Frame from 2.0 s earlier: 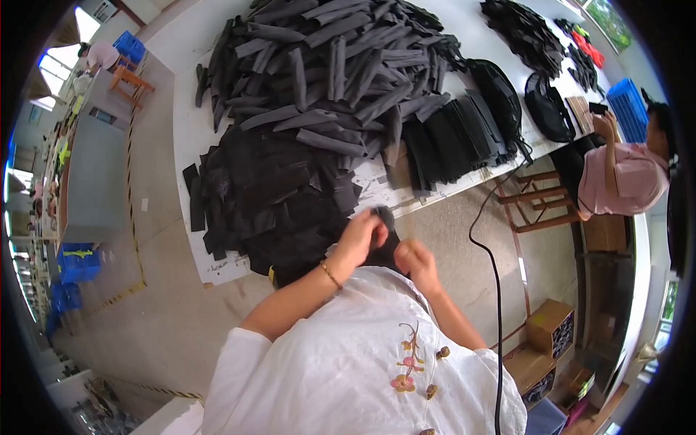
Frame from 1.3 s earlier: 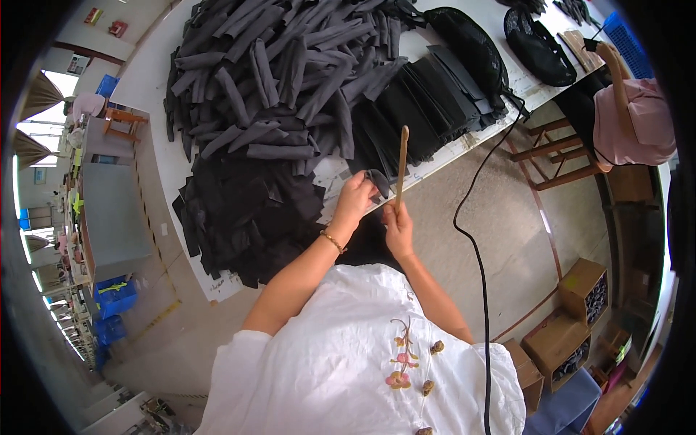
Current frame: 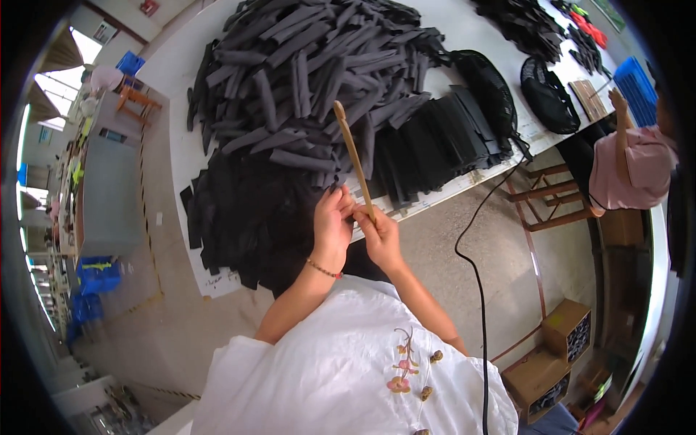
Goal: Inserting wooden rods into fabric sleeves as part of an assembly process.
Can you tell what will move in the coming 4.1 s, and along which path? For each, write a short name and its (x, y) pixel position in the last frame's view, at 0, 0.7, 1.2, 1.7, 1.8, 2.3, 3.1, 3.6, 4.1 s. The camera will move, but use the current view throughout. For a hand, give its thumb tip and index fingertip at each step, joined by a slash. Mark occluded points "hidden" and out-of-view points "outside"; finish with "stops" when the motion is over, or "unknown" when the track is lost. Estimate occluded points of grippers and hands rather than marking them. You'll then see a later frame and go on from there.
wooden rod: (355, 161) (398, 170) (430, 189) (305, 109) (261, 82) (276, 99) (319, 188) (308, 188) (264, 198)
dark gray fabric sleeve: (341, 198) (278, 168) (321, 196) (297, 205) (272, 191) hidden hidden hidden hidden
left hand: (340, 188)/(345, 193) (261, 156)/(277, 147) (315, 197)/(323, 185) (297, 230)/(310, 236) (284, 235)/(298, 241) (277, 206)/(272, 201) (261, 205)/(257, 200) (244, 200)/(244, 196) (274, 206)/(260, 191)
right hand: (358, 215)/(355, 213) (391, 213)/(375, 206) (410, 243)/(406, 226) (298, 181)/(303, 186) (268, 152)/(275, 156) (318, 132)/(312, 126) (375, 183)/(362, 174) (363, 187)/(352, 178) (307, 219)/(302, 210)

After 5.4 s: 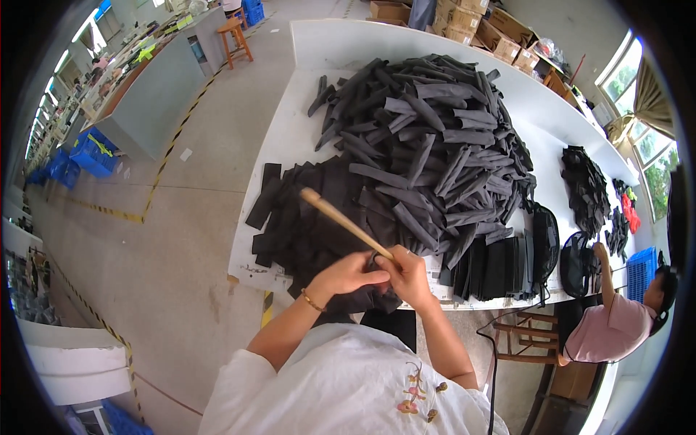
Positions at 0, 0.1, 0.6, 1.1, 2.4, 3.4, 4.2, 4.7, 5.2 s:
wooden rod: (348, 224) (350, 213) (496, 58) (425, 229) (345, 251) (359, 282) (363, 219) (518, 79) (408, 262)
dark gray fabric sleeve: (375, 264) (376, 255) (435, 36) hidden hidden hidden hidden hidden hidden
dark gray fabric sleeve: hidden hidden hidden (361, 247) (348, 256) (330, 234) (364, 289) (478, 67) (462, 82)
left hand: (385, 267)/(388, 269) (384, 271)/(379, 283) (342, 245)/(345, 250) (363, 252)/(368, 245) (342, 239)/(343, 225) (317, 197)/(329, 204) (360, 250)/(376, 252) (372, 251)/(367, 248) (361, 245)/(358, 240)
right hand: (379, 263)/(382, 261) (388, 249)/(392, 249) (487, 78)/(484, 91) (441, 269)/(437, 267) (375, 284)/(374, 277) (387, 329)/(388, 328) (379, 285)/(379, 281) (509, 113)/(498, 124) (451, 285)/(449, 275)

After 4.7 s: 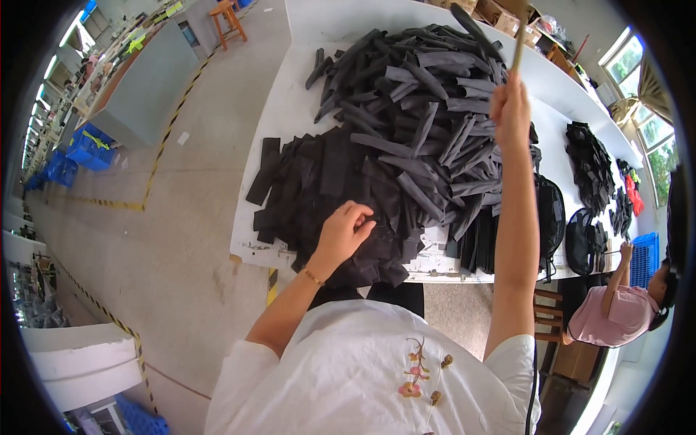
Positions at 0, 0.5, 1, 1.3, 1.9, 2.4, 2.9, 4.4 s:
wooden rod: (519, 46) (411, 233) (371, 227) (341, 227) (384, 255) (380, 286) (439, 163) (450, 113)
dark gray fabric sleeve: (476, 33) (460, 48) stops
dark gray fabric sleeve: hidden (352, 214) (372, 228) (350, 239) (352, 217) (331, 219) (375, 224) hidden
left hand: (374, 223)/(368, 221) (362, 217)/(358, 212) (397, 245)/(400, 238) (343, 215)/(354, 208) (301, 176)/(321, 170) (291, 154)/(301, 165) (336, 184)/(344, 196) (323, 159)/(315, 156)
right hand: (510, 79)/(499, 90) (456, 256)/(453, 246) (410, 256)/(407, 240) (371, 264)/(365, 258) (405, 294)/(402, 300) (409, 324)/(410, 329) (398, 225)/(403, 229) (450, 165)/(442, 161)

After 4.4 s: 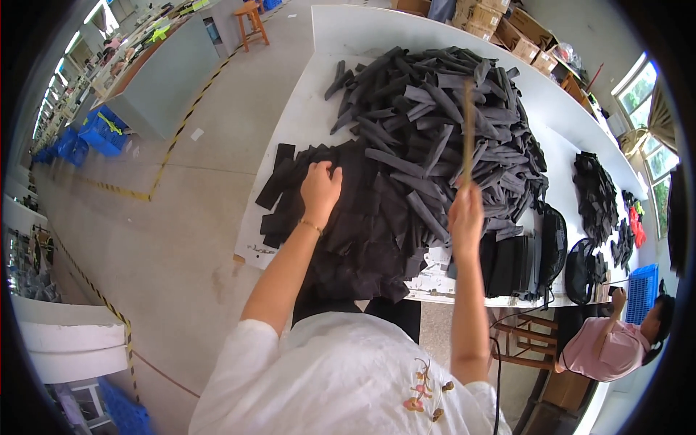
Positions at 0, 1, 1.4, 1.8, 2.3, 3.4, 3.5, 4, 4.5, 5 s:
wooden rod: (469, 136) (416, 252) (372, 225) (372, 280) (429, 213) (448, 149) (439, 162) (430, 222) (419, 239) (417, 240)
dark gray fabric sleeve: hidden (385, 217) (374, 234) (347, 227) (398, 258) hidden hidden hidden hidden hidden
dark gray fabric sleeve: hidden hidden hidden hidden hidden hidden hidden (354, 179) (350, 193) (345, 197)
left hand: (339, 168)/(331, 164) (390, 227)/(391, 224) (378, 227)/(388, 230) (337, 179)/(345, 187) (381, 217)/(388, 220) (344, 168)/(335, 164) (346, 166)/(337, 163) (362, 184)/(361, 179) (353, 199)/(355, 195) (351, 205)/(351, 198)
right hand: (463, 187)/(456, 183) (437, 281)/(437, 270) (389, 273)/(386, 280) (399, 327)/(400, 329) (405, 266)/(407, 266) (465, 188)/(457, 185) (456, 205)/(449, 202) (464, 262)/(464, 254) (457, 275)/(457, 267) (456, 275)/(455, 267)

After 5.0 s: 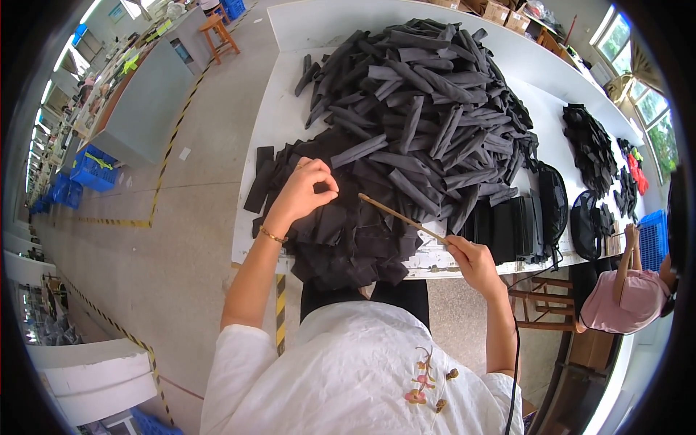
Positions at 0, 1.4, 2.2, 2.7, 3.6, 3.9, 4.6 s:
wooden rod: (405, 219) (411, 223) (388, 240) (341, 214) (391, 236) (377, 163) (501, 24)
dark gray fabric sleeve: (325, 188) (353, 216) (357, 228) (345, 223) (350, 222) (380, 216) (448, 21)
left hand: (332, 195)/(331, 188) (358, 221)/(357, 213) (377, 241)/(378, 233) (335, 209)/(348, 206) (311, 181)/(324, 183) (371, 216)/(375, 209) (353, 221)/(352, 217)
right hand: (451, 248)/(449, 240) (454, 256)/(453, 248) (417, 257)/(415, 243) (373, 256)/(370, 254) (397, 272)/(401, 267) (384, 220)/(386, 225) (494, 55)/(485, 67)

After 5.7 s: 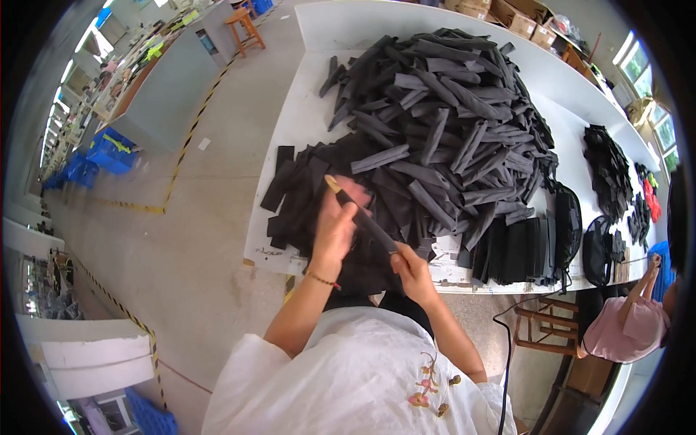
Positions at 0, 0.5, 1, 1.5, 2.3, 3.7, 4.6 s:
wooden rod: (363, 219) (371, 268) (397, 176) (420, 117) (431, 211) (390, 267) (390, 205)
dark gray fabric sleeve: (367, 223) (336, 218) (379, 231) (416, 214) hidden hidden hidden
dark gray fabric sleeve: hidden hidden hidden hidden (347, 206) (359, 218) (374, 249)
left hand: (356, 206)/(352, 185) (318, 174)/(328, 182) (349, 191)/(358, 194) (404, 246)/(402, 268) (353, 203)/(353, 200) (340, 176)/(360, 183) (357, 200)/(363, 204)
right hand: (395, 256)/(391, 246) (406, 310)/(406, 306) (395, 232)/(399, 228) (431, 179)/(437, 195) (481, 228)/(480, 221) (415, 315)/(416, 313) (379, 256)/(381, 252)

